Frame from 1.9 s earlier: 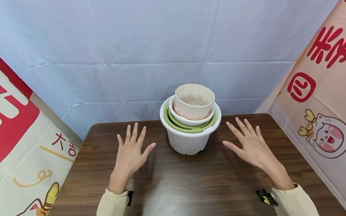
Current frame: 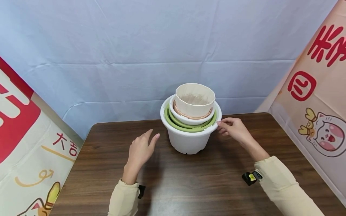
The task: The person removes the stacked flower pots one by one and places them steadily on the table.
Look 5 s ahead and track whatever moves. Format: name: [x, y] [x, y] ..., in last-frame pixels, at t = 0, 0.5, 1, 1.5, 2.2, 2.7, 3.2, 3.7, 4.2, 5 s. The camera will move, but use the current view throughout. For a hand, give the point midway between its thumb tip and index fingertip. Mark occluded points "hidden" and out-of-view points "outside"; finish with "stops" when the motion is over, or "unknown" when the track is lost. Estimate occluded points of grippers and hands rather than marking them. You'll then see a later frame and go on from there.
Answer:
left hand: [160, 132] [166, 127] [171, 125] stops
right hand: [221, 123] [222, 122] [222, 123] [222, 123] [222, 123] [222, 124] [221, 117] [220, 106] [219, 97] [215, 97]

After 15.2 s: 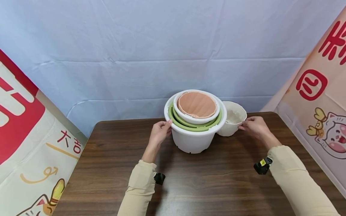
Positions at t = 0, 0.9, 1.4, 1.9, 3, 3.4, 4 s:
right hand: [246, 122] [245, 118] [247, 115] [243, 110] [232, 103] [226, 101] [220, 102]

